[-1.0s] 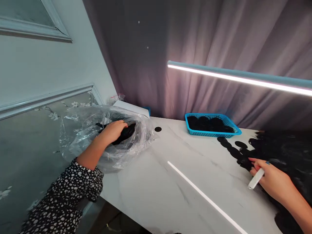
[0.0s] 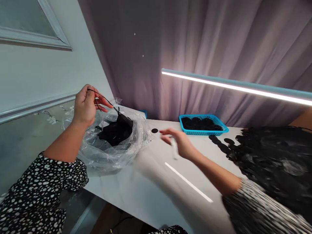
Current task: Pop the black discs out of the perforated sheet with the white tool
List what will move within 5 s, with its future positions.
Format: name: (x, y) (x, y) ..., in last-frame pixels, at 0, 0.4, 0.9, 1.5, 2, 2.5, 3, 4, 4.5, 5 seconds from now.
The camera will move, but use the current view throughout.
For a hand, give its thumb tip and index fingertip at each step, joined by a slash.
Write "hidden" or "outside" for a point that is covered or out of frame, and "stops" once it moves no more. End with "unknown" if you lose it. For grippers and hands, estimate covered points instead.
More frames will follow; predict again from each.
white tool: (175, 149) (112, 118) (104, 70) (251, 139) (255, 194) (272, 162) (253, 179) (272, 178) (244, 160) (238, 159)
black perforated sheet: (120, 127) (116, 126) (119, 101) (170, 154) (183, 153) (181, 156) (177, 156) stops
black disc: hidden hidden hidden hidden hidden (226, 173) (226, 173) (249, 165) hidden hidden
left hand: (98, 88)/(98, 97) (109, 118)/(99, 109) (111, 117)/(108, 115) (142, 129)/(141, 132) (155, 157)/(162, 158) (201, 169)/(209, 168) (211, 182)/(221, 178) (209, 180)/(220, 177) (213, 171)/(216, 162) (211, 172)/(216, 164)
right hand: (160, 137)/(160, 135) (109, 110)/(108, 111) (81, 38)/(98, 55) (223, 124)/(230, 127) (239, 180)/(230, 174) (248, 153)/(233, 154) (230, 170)/(232, 174) (260, 169)/(257, 171) (226, 158)/(234, 163) (222, 160)/(229, 164)

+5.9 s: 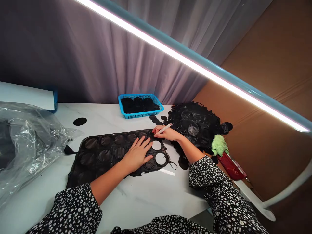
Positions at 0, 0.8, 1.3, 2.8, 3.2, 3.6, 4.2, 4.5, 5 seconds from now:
white tool: (163, 129) (169, 121) (153, 133) (165, 126) (156, 143) (155, 142) (162, 140) (168, 152) (162, 160)
black disc: (153, 133) (166, 117) hidden hidden hidden hidden hidden hidden hidden
black disc: (143, 135) (143, 135) (141, 136) (159, 123) hidden hidden hidden hidden hidden
black disc: hidden hidden (145, 148) (145, 148) (145, 147) (145, 147) (154, 135) hidden hidden
left hand: (152, 156)/(154, 144) (152, 157)/(153, 144) (140, 154)/(141, 143) (141, 156)/(142, 146) (141, 168)/(145, 156) (141, 168)/(146, 157) (141, 167)/(146, 157) (143, 182)/(149, 169) (142, 186)/(150, 173)
right hand: (154, 136)/(159, 137) (166, 121)/(164, 123) (143, 139)/(148, 140) (158, 125)/(156, 127) (147, 152)/(152, 151) (146, 153)/(152, 152) (158, 137)/(157, 139) (157, 151)/(156, 152) (151, 168)/(156, 169)

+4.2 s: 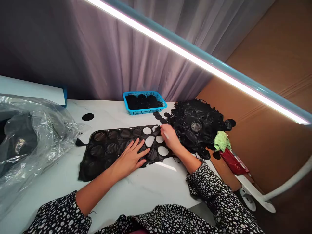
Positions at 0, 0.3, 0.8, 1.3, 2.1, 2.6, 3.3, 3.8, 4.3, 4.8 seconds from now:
white tool: (165, 135) (171, 145) (166, 152) (169, 154) (166, 155) (166, 159) (168, 149) (154, 156) (161, 135) (150, 141)
black disc: (153, 154) (153, 154) (153, 155) (158, 150) (153, 156) (158, 145) hidden hidden hidden hidden
left hand: (146, 159)/(150, 149) (147, 172)/(153, 160) (147, 175)/(154, 164) (146, 175)/(155, 164) (145, 174)/(154, 163) (145, 175)/(154, 164) (135, 181)/(142, 167) (134, 181)/(143, 168) (136, 182)/(142, 165) (136, 168)/(140, 153)
right hand: (162, 132)/(160, 134) (161, 144)/(159, 145) (155, 159)/(160, 160) (161, 147)/(159, 149) (156, 160)/(161, 162) (164, 147)/(159, 148) (156, 150)/(159, 153) (142, 164)/(147, 166) (153, 135)/(153, 138) (139, 148)/(143, 150)

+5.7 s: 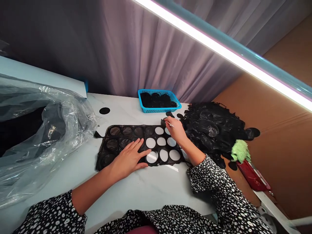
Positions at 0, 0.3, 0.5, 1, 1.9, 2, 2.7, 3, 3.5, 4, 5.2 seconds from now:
white tool: (170, 125) (160, 128) (160, 128) (158, 127) (150, 124) (147, 128) (144, 138) (162, 118) (150, 142) (146, 161) (136, 129)
black disc: (138, 131) (138, 131) (138, 131) (138, 131) (138, 131) (138, 131) (137, 132) (158, 113) hidden hidden hidden
left hand: (148, 162)/(151, 149) (148, 149)/(149, 137) (147, 150)/(149, 137) (147, 150)/(149, 138) (138, 149)/(139, 137) (137, 150)/(138, 138) (137, 150)/(138, 139) (136, 150)/(138, 139) (134, 165)/(138, 152) (133, 165)/(138, 152) (125, 152)/(125, 141)
right hand: (165, 124)/(164, 126) (151, 132)/(153, 134) (151, 133)/(152, 134) (150, 133)/(152, 134) (147, 124)/(146, 126) (141, 130)/(142, 132) (139, 135)/(138, 137) (156, 118)/(154, 119) (138, 148)/(142, 150) (140, 147)/(139, 150) (125, 137)/(130, 138)

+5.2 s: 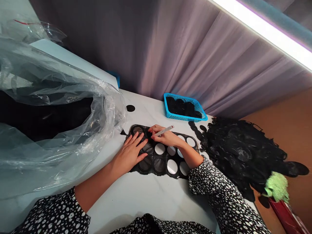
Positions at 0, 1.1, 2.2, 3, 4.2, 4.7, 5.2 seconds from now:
white tool: (163, 131) (155, 127) (147, 134) (147, 144) (162, 147) (162, 147) (175, 136)
black disc: (149, 133) (149, 121) hidden hidden hidden hidden hidden
black disc: hidden hidden hidden hidden (147, 146) (147, 145) (170, 127)
left hand: (147, 152)/(148, 140) (143, 150)/(141, 137) (134, 149)/(135, 138) (129, 165)/(133, 153) (141, 164)/(147, 152) (139, 166)/(147, 154) (139, 167)/(147, 154)
right hand: (151, 137)/(155, 139) (152, 121)/(150, 123) (136, 136)/(136, 138) (135, 150)/(137, 152) (151, 148)/(150, 149) (149, 152)/(152, 154) (169, 131)/(165, 131)

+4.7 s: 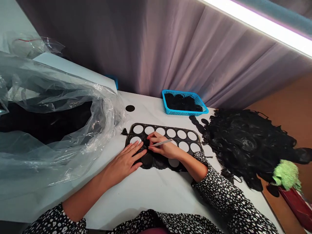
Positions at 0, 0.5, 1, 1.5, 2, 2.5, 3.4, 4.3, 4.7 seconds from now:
white tool: (162, 142) (175, 131) (163, 160) (161, 161) (160, 165) (164, 143) (144, 166) (178, 162) (178, 163)
black disc: (147, 142) (168, 123) hidden hidden hidden hidden hidden hidden hidden
black disc: (147, 159) (147, 159) (147, 161) (146, 160) (145, 159) (153, 134) hidden hidden hidden
left hand: (142, 162)/(148, 151) (141, 162)/(148, 151) (140, 183)/(147, 169) (140, 183)/(147, 169) (139, 183)/(147, 169) (137, 183)/(143, 168) (126, 182)/(132, 171) (155, 180)/(162, 168) (154, 179)/(162, 167)
right hand: (149, 148)/(153, 150) (168, 127)/(164, 127) (150, 165)/(153, 167) (149, 167)/(152, 169) (147, 168)/(149, 170) (156, 137)/(156, 141) (131, 168)/(132, 170) (165, 165)/(167, 168) (165, 165)/(167, 168)

